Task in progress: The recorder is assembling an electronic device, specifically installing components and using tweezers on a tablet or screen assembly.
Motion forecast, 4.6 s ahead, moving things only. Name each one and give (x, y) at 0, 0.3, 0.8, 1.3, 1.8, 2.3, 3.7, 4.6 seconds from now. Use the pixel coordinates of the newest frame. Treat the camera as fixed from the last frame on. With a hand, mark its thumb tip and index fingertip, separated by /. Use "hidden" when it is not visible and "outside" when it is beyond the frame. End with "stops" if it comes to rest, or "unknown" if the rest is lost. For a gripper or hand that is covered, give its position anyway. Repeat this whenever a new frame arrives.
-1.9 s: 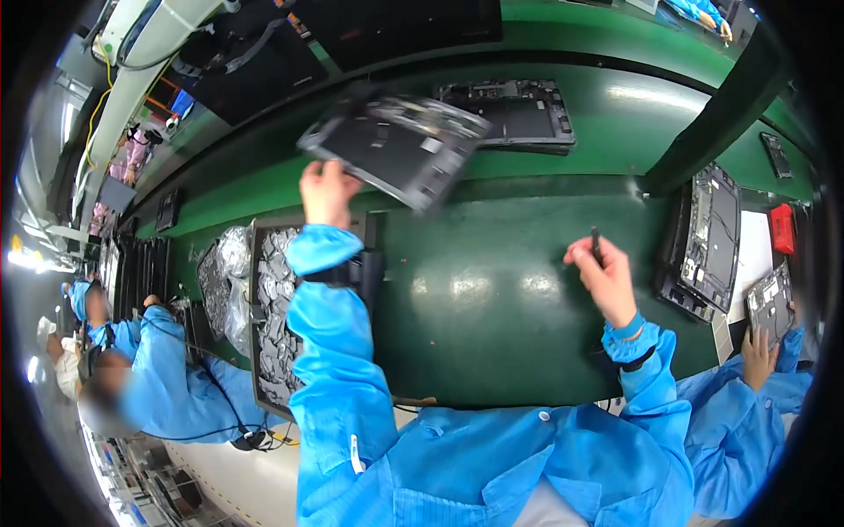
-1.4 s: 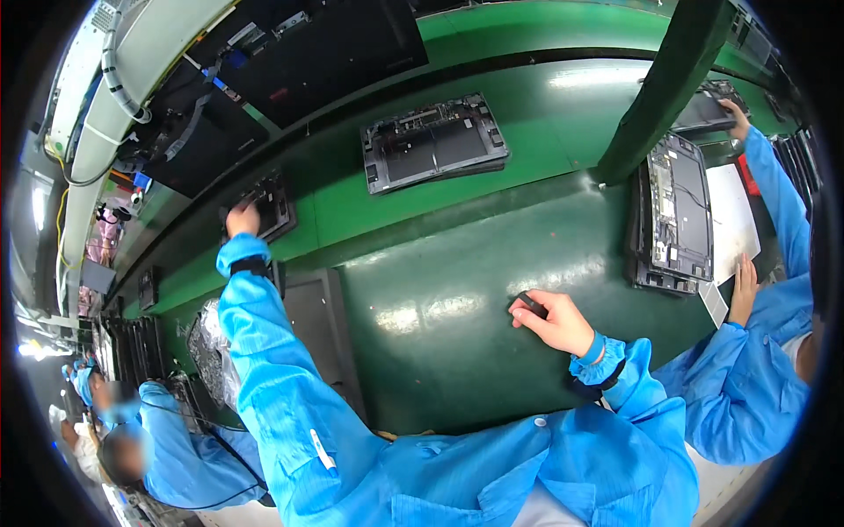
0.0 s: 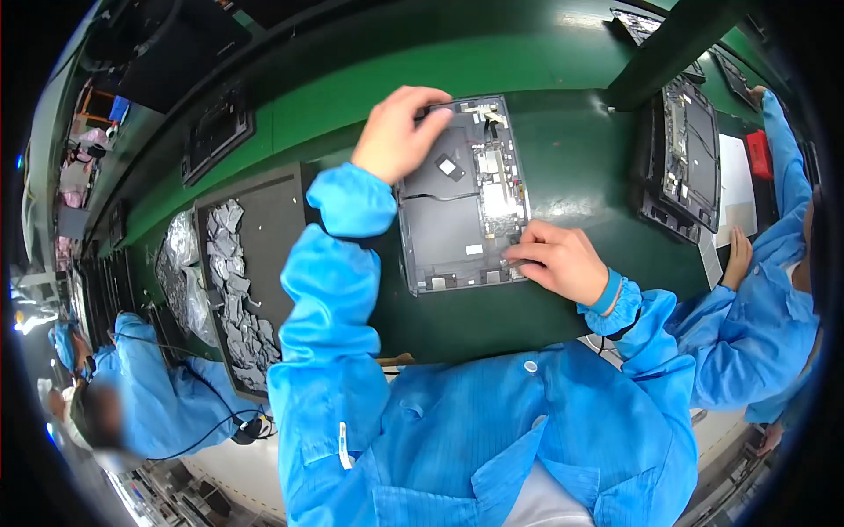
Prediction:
black tweezers: hidden hidden (510, 245) (516, 259) (548, 228) (544, 238) (520, 235) (551, 197)
left hand: (443, 113)/(442, 99) (480, 216)/(480, 199) (486, 277)/(498, 257) (482, 288)/(499, 257) (481, 278)/(500, 250) (488, 271)/(510, 247) (496, 279)/(492, 251) (355, 248)/(347, 230)
right hand: (526, 270)/(513, 256) (522, 261)/(514, 251) (517, 253)/(516, 240) (524, 261)/(513, 248) (538, 233)/(544, 220) (530, 241)/(541, 220) (531, 247)/(524, 241) (552, 202)/(556, 192)

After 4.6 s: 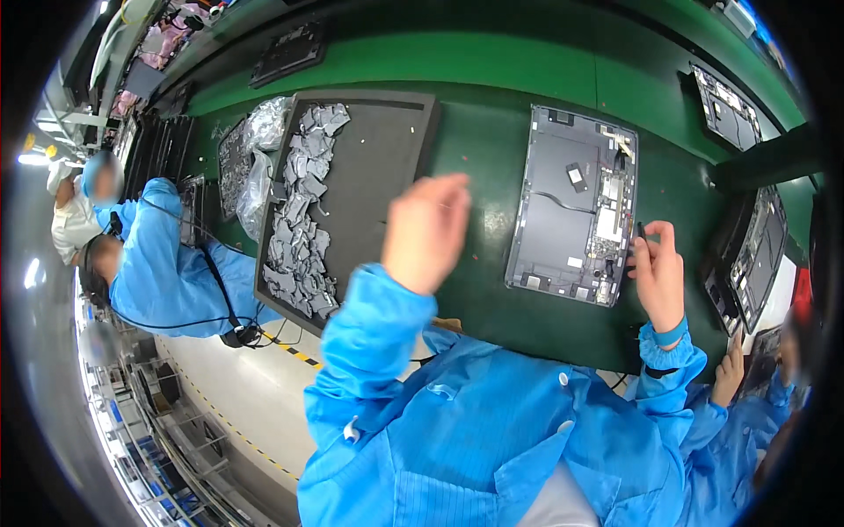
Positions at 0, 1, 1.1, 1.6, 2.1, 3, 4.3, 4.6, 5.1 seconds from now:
black tweezers: (641, 235) (639, 181) (636, 178) (650, 209) (659, 193) stops
small gray flexible component: hidden (374, 147) (473, 166) (606, 153) (609, 158) (614, 164) (603, 180) stops
left hand: (461, 197)/(460, 178) (362, 145)/(361, 123) (464, 165)/(463, 138) (612, 160)/(616, 133) (609, 162)/(615, 138) (614, 169)/(622, 148) (604, 184)/(610, 171) stops
right hand: (640, 239)/(646, 232) (626, 184)/(637, 176) (621, 182)/(633, 176) (672, 182)/(655, 196) (648, 190)/(659, 186) stops

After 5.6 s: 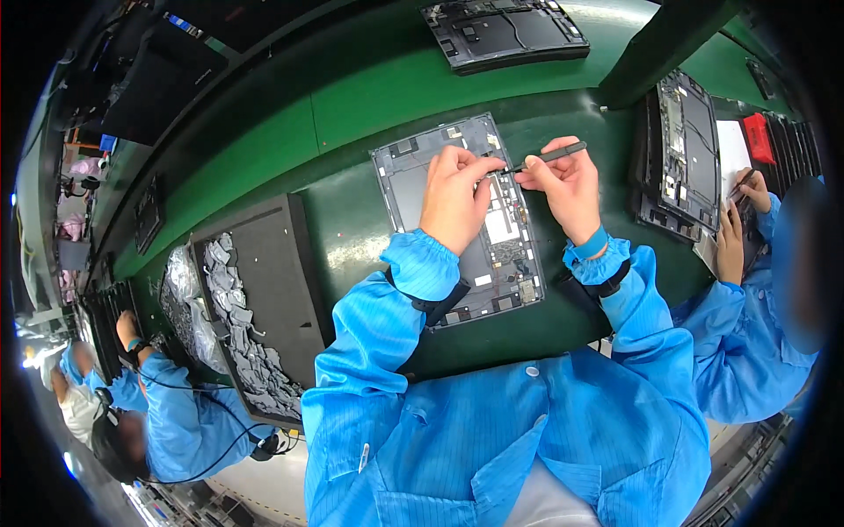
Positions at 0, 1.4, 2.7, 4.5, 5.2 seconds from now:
open gray tablet chassis: (505, 32) (505, 32) (505, 32) (415, 50) (436, 190)
black tweezers: (547, 157) (547, 158) (515, 168) (530, 206) (589, 213)
left hand: (484, 182)/(497, 165) (482, 184)/(501, 167) (485, 180)/(502, 163) (349, 75)/(339, 80) (376, 97)/(378, 104)
right hand: (530, 159)/(542, 147) (531, 158)/(545, 149) (527, 176)/(524, 170) (514, 210)/(501, 217) (563, 210)/(556, 205)

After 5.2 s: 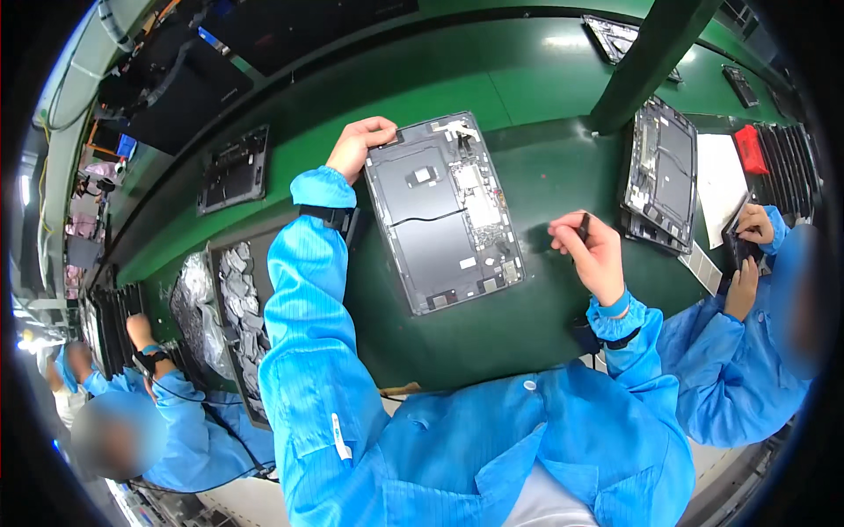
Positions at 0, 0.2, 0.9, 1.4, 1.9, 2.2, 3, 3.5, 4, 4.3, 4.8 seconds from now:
black tweezers: (583, 229) (547, 252) (505, 263) (511, 269) (516, 268) (517, 265) (526, 246) (531, 250) (528, 250) (526, 251) (513, 258)
left hand: (391, 126)/(393, 133) (396, 133)/(398, 131) (480, 281)/(484, 267) (488, 295)/(492, 268) (488, 293)/(492, 267) (489, 293)/(493, 268) (487, 294)/(495, 267) (484, 289)/(505, 261) (479, 288)/(502, 259) (482, 290)/(496, 261) (478, 284)/(479, 263)
right hand: (559, 228)/(552, 224) (530, 250)/(525, 242) (512, 268)/(507, 257) (517, 270)/(505, 260) (513, 269)/(507, 260) (515, 269)/(506, 256) (522, 252)/(508, 245) (524, 257)/(519, 243) (521, 256)/(511, 239) (517, 256)/(515, 236) (520, 263)/(518, 256)

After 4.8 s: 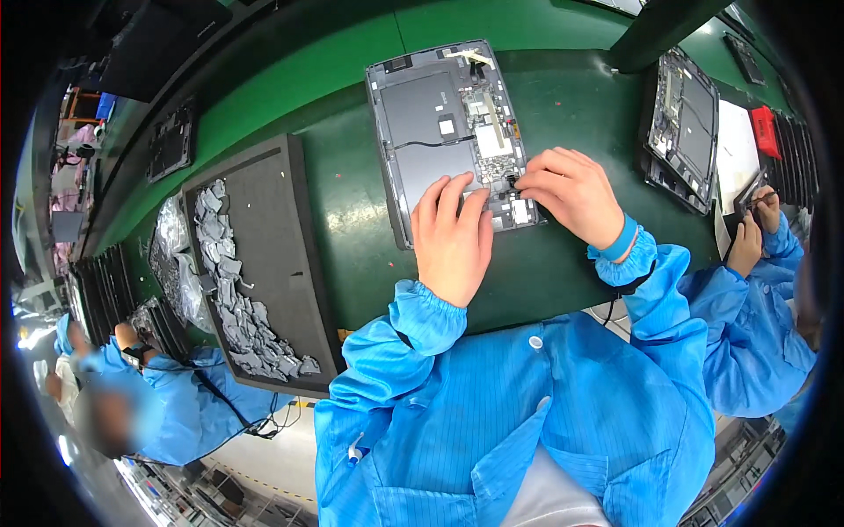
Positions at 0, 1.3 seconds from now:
black tweezers: (522, 188) (548, 154)
left hand: (481, 217)/(483, 191) (299, 267)/(276, 245)
right hand: (530, 195)/(529, 186) (546, 156)/(546, 145)

